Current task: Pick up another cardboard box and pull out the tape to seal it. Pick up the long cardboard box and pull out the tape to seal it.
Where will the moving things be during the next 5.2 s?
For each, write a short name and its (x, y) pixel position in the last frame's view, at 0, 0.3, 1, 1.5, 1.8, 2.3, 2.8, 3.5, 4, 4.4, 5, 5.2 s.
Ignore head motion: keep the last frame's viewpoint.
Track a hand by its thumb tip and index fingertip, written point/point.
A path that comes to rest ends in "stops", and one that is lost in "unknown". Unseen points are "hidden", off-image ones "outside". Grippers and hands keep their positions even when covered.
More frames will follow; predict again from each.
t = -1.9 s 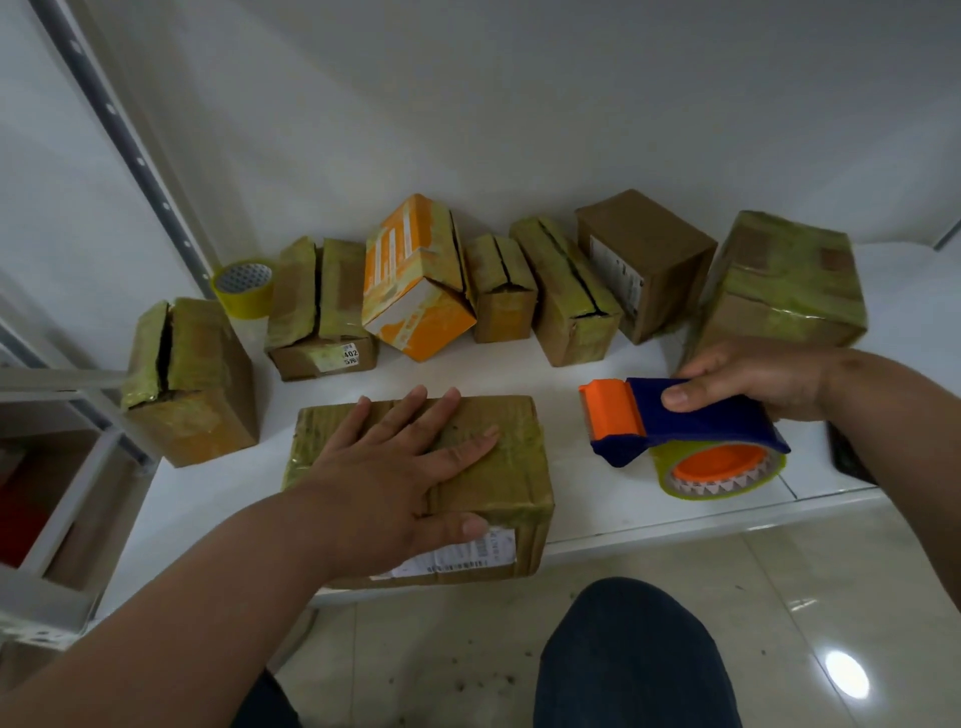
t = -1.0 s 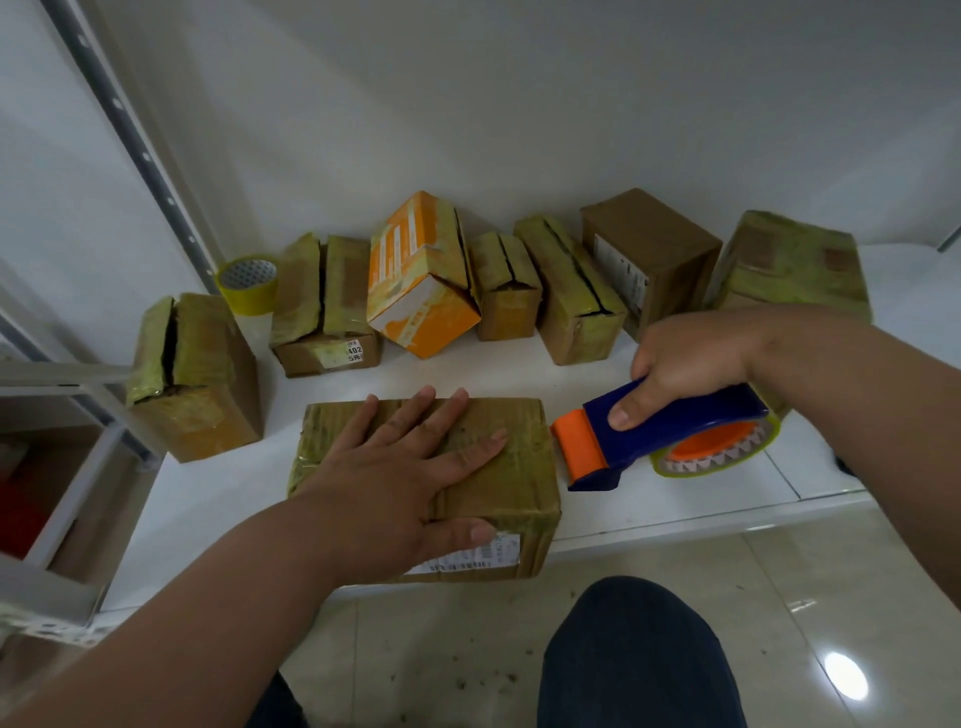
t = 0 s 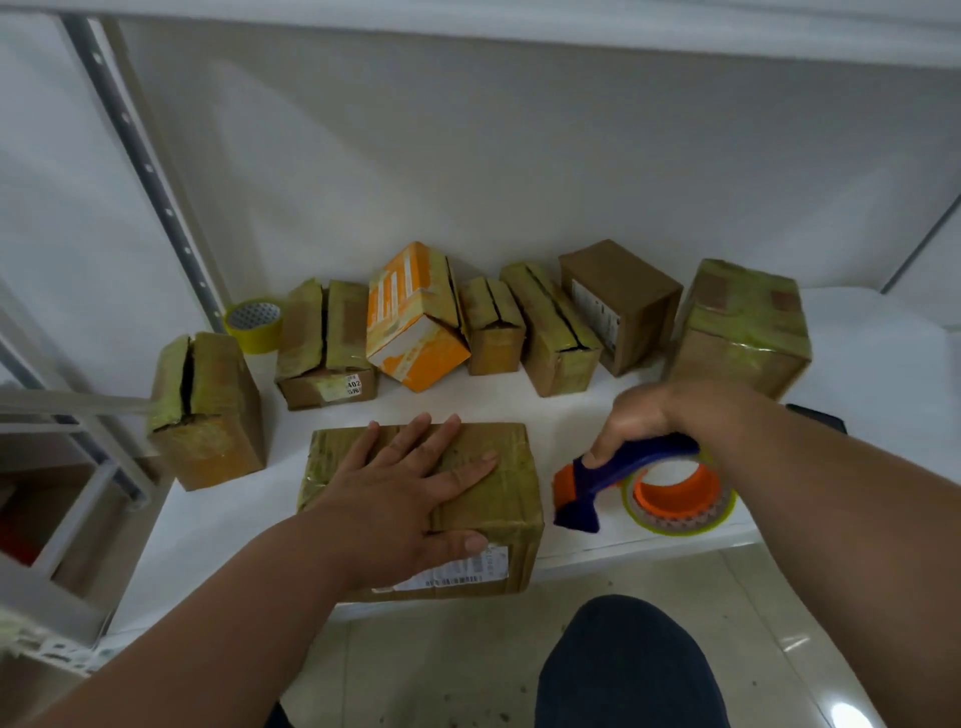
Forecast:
blue and orange tape dispenser: (646, 477) (636, 451) (595, 495) (584, 486) (622, 466) (749, 424) (882, 352) (939, 303) (688, 366) (659, 367) (673, 412) (655, 445)
large cardboard box with white shipping label: (425, 507) (427, 505) (423, 505) (438, 503) (440, 489) (566, 339) (718, 266) (751, 282) stops
long narrow taped cardboard box: (551, 329) (551, 329) (551, 329) (551, 329) (551, 329) (551, 329) (551, 329) (551, 329) (551, 329) (564, 313) (573, 348) (544, 400)
left hand: (487, 544)/(504, 452) (486, 535)/(479, 428) (410, 547)/(395, 410) (412, 568)/(364, 415) (450, 537)/(356, 403) (579, 340)/(520, 319) (748, 235)/(697, 272) (677, 315)/(671, 311) (577, 375)/(554, 350) (591, 369)/(588, 321) (577, 412)/(556, 373) (529, 482)/(493, 436)
right hand: (581, 465)/(615, 459) (596, 414)/(638, 442) (589, 458)/(607, 500) (590, 449)/(587, 500) (631, 433)/(624, 482) (768, 404)/(738, 440) (908, 338)/(868, 369) (954, 284)/(926, 324) (698, 347)/(698, 389) (666, 344)/(670, 385) (681, 388)/(681, 431) (663, 420)/(679, 471)

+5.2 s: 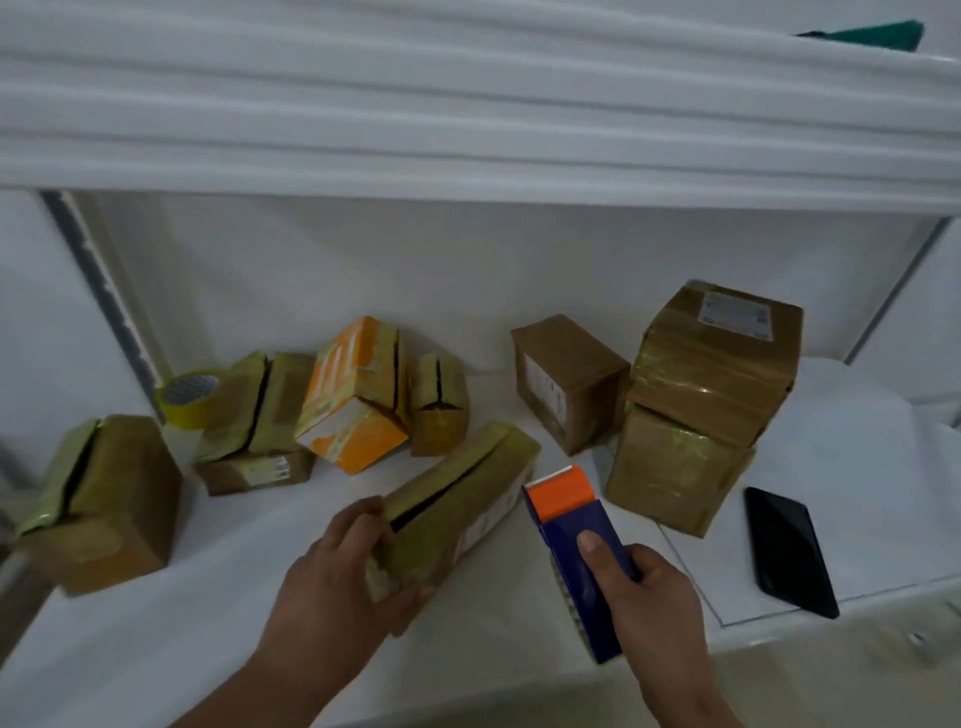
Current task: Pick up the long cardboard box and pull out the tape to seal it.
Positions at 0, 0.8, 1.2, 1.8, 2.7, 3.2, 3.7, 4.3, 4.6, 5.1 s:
blue and orange tape dispenser: (580, 555) (336, 607) (189, 679) outside outside (112, 716) (216, 611) (211, 586) (253, 576) (283, 579)
long narrow taped cardboard box: (451, 507) (231, 659) (48, 727) stops
left hand: (436, 601)/(399, 545) outside/(188, 630) (40, 601)/(136, 562) outside outside (34, 682)/(26, 719) (44, 648)/(56, 662) (88, 652)/(102, 658) (96, 651)/(108, 661) (114, 649)/(139, 690)
right hand: (587, 527)/(607, 587) (309, 576)/(381, 616) (132, 712)/(238, 643) outside outside outside/(194, 684) (128, 624)/(271, 589) (99, 603)/(279, 574) (175, 573)/(281, 561) (216, 586)/(294, 564)

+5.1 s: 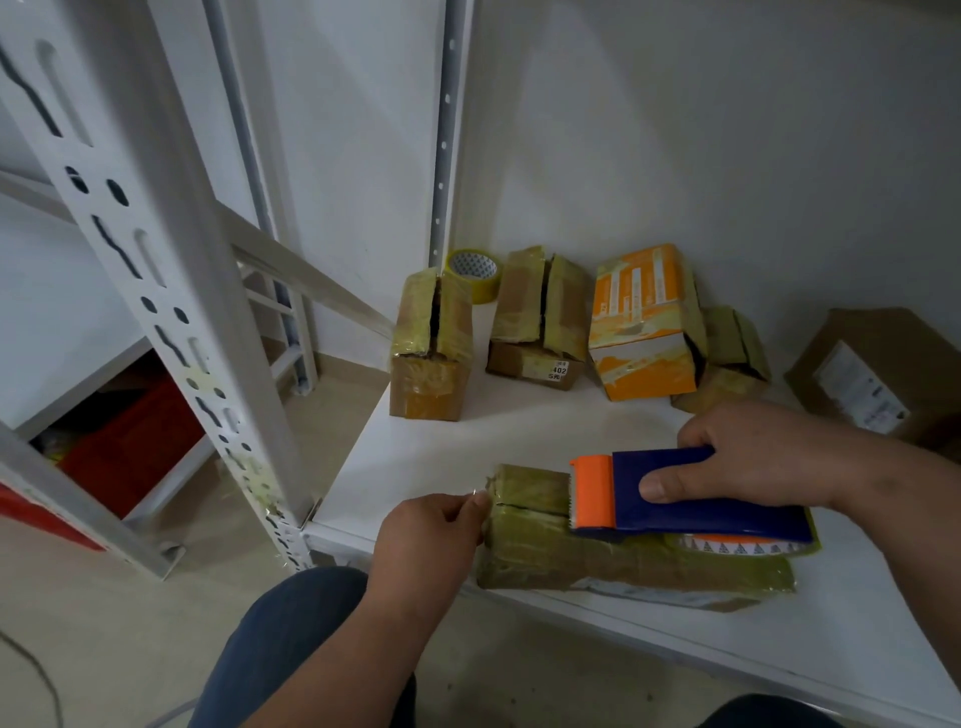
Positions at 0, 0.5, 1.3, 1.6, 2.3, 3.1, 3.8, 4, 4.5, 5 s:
blue and orange tape dispenser: (688, 501) (690, 504) (689, 507) (703, 512) (954, 529) (914, 538) (872, 576) (872, 573) (905, 587) (901, 593)
long narrow taped cardboard box: (628, 552) (637, 559) (654, 564) (660, 564) (705, 559) (688, 542) (646, 539) (646, 537) (623, 531) (634, 529)
left hand: (479, 483)/(492, 524) (579, 565)/(543, 416) (571, 581)/(555, 430) (568, 580)/(557, 430) (588, 592)/(588, 461) (677, 594)/(627, 480) (658, 587)/(690, 478) (717, 613)/(738, 505) (704, 607)/(712, 501) (727, 620)/(719, 499)
right hand: (628, 480)/(680, 488) (625, 485)/(674, 485) (631, 492)/(686, 495) (650, 499)/(701, 502) (881, 506)/(930, 520) (836, 514)/(895, 521) (817, 542)/(862, 557) (812, 538)/(847, 554) (876, 560)/(866, 568) (833, 556)/(871, 575)

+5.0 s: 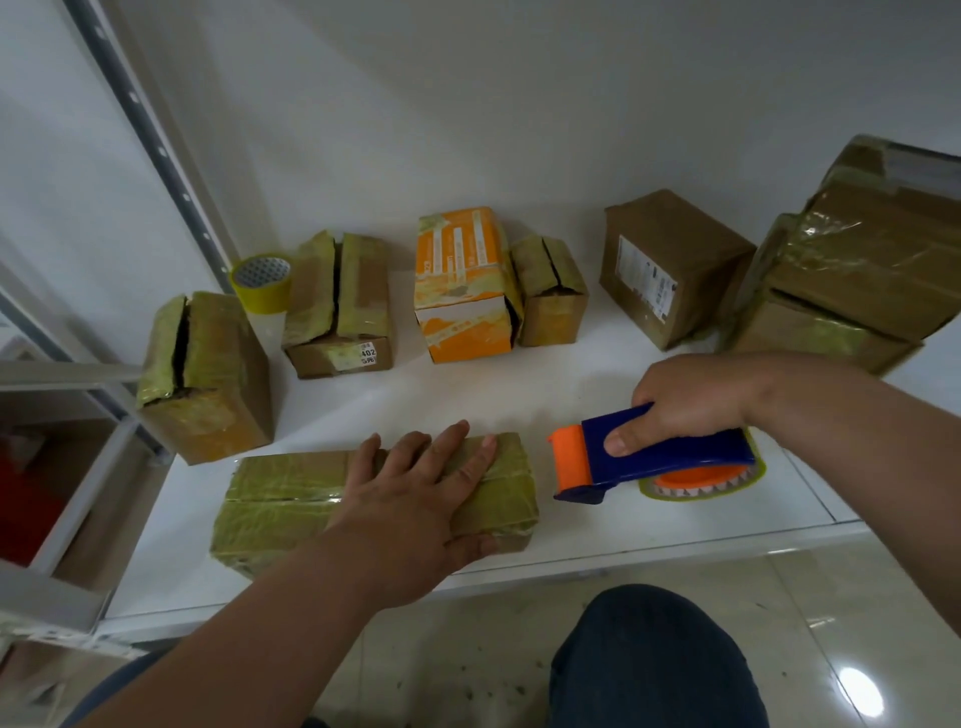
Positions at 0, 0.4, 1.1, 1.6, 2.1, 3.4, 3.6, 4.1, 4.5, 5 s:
blue and orange tape dispenser: (658, 453) (627, 453) (641, 454) (635, 475) (597, 521) (549, 692) (532, 693) (573, 653) (620, 522) (596, 492)
long narrow taped cardboard box: (377, 503) (376, 505) (371, 508) (417, 469) (411, 479) (382, 510) stops
left hand: (505, 546)/(497, 430) (501, 538)/(499, 433) (498, 536)/(503, 439) (529, 562)/(522, 491) (425, 593)/(478, 535) (452, 631)/(448, 643) (419, 622)/(428, 638) (344, 578)/(354, 599) (333, 536)/(347, 535) (352, 529)/(358, 529)
right hand: (597, 444)/(642, 445) (566, 444)/(605, 438) (597, 422)/(633, 441) (617, 440)/(648, 478) (616, 521)/(614, 526) outside/(578, 656) outside/(560, 650) (567, 694)/(583, 618) (591, 513)/(617, 509) (550, 483)/(578, 473)

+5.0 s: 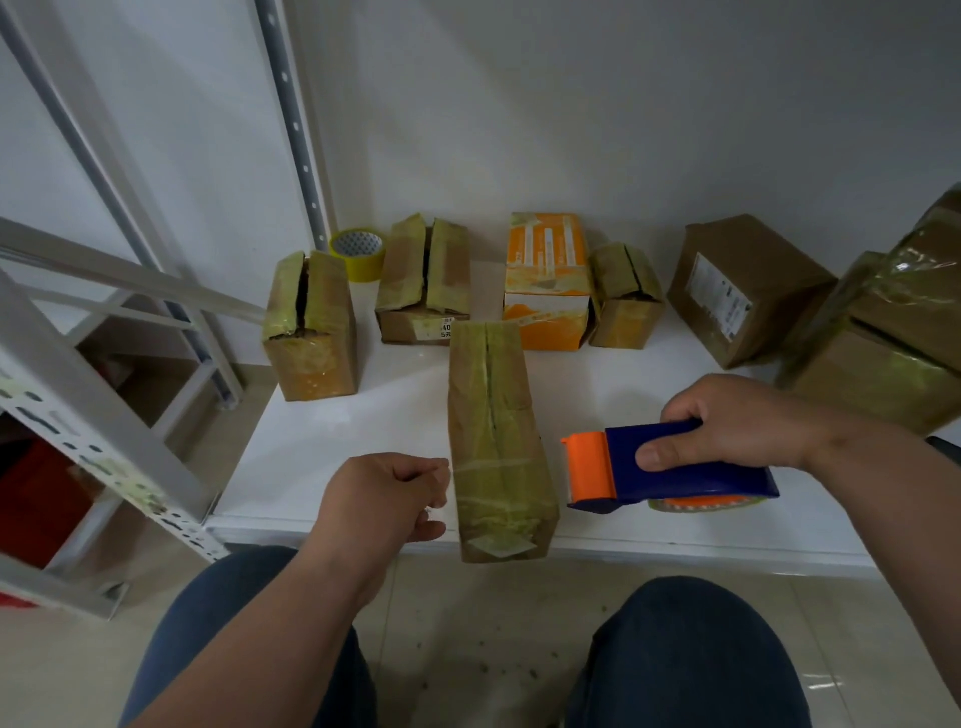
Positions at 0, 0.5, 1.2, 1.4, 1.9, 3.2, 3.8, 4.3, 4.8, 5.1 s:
blue and orange tape dispenser: (670, 468) (658, 478) (645, 494) (656, 498) (708, 488) (646, 506) (653, 505) (687, 495) (683, 478) (669, 478)
long narrow taped cardboard box: (499, 441) (499, 441) (503, 434) (504, 433) (502, 435) (502, 436) (494, 434) (484, 470) stops
left hand: (442, 468)/(450, 468) (457, 482)/(469, 495) (565, 534)/(523, 417) (553, 535)/(519, 416) (546, 542)/(517, 418) (542, 545)/(536, 433) (521, 513)/(513, 444) (463, 511)/(470, 413) (534, 511)/(521, 411) (562, 490)/(535, 404)
right hand: (631, 452)/(651, 452) (620, 458)/(640, 461) (606, 468)/(630, 476) (618, 479)/(645, 488) (670, 468)/(697, 476) (580, 480)/(613, 487) (597, 465)/(656, 487) (677, 458)/(708, 507) (686, 442)/(709, 492) (675, 444)/(693, 486)

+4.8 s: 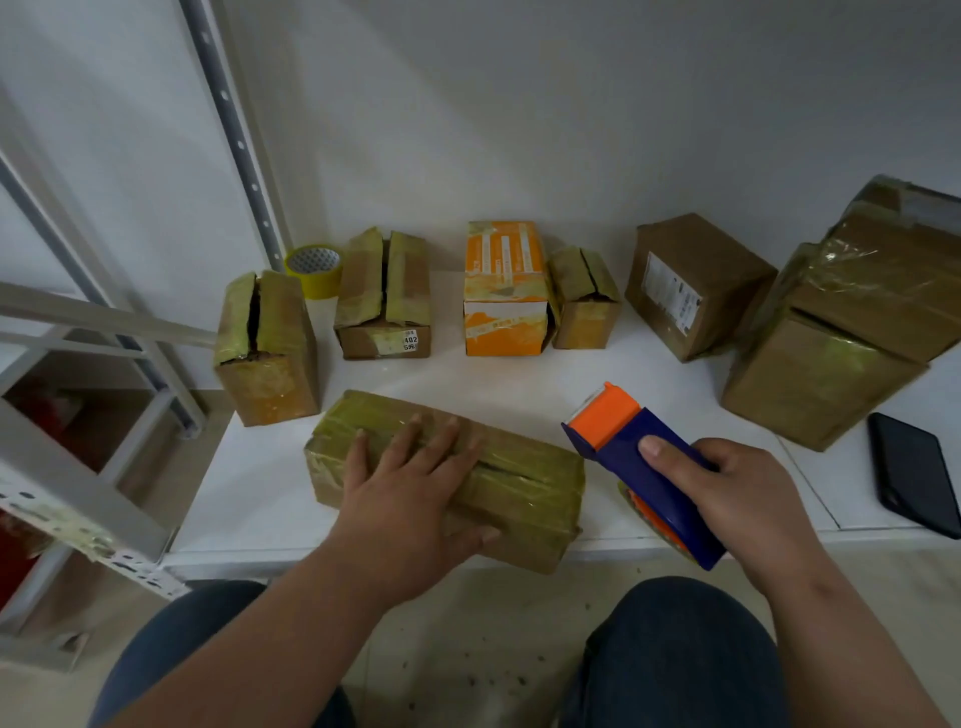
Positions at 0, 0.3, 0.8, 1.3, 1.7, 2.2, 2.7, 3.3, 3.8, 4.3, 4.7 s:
blue and orange tape dispenser: (643, 474) (630, 475) (634, 474) (601, 495) (565, 521) (565, 535) (629, 479) (614, 488) (597, 501) (595, 503) (596, 509)
long narrow taped cardboard box: (447, 477) (449, 477) (468, 450) (445, 457) (445, 457) (445, 457) (445, 457) (445, 457) (445, 457) (445, 454) (449, 449)
left hand: (500, 520)/(482, 420) (525, 497)/(497, 412) (516, 559)/(533, 451) (467, 426)/(478, 420) (484, 471)/(479, 482) (399, 472)/(411, 481) (380, 471)/(385, 483) (380, 485)/(388, 503) (387, 495)/(397, 525) (443, 479)/(429, 409) (499, 554)/(477, 438)
right hand: (642, 439)/(669, 486) (632, 441)/(654, 481) (639, 448)/(666, 493) (619, 487)/(626, 506) (579, 519)/(601, 537) (574, 539)/(587, 528) (591, 460)/(616, 466) (576, 468)/(598, 471) (558, 482)/(581, 483) (554, 484)/(581, 487) (566, 489)/(589, 499)

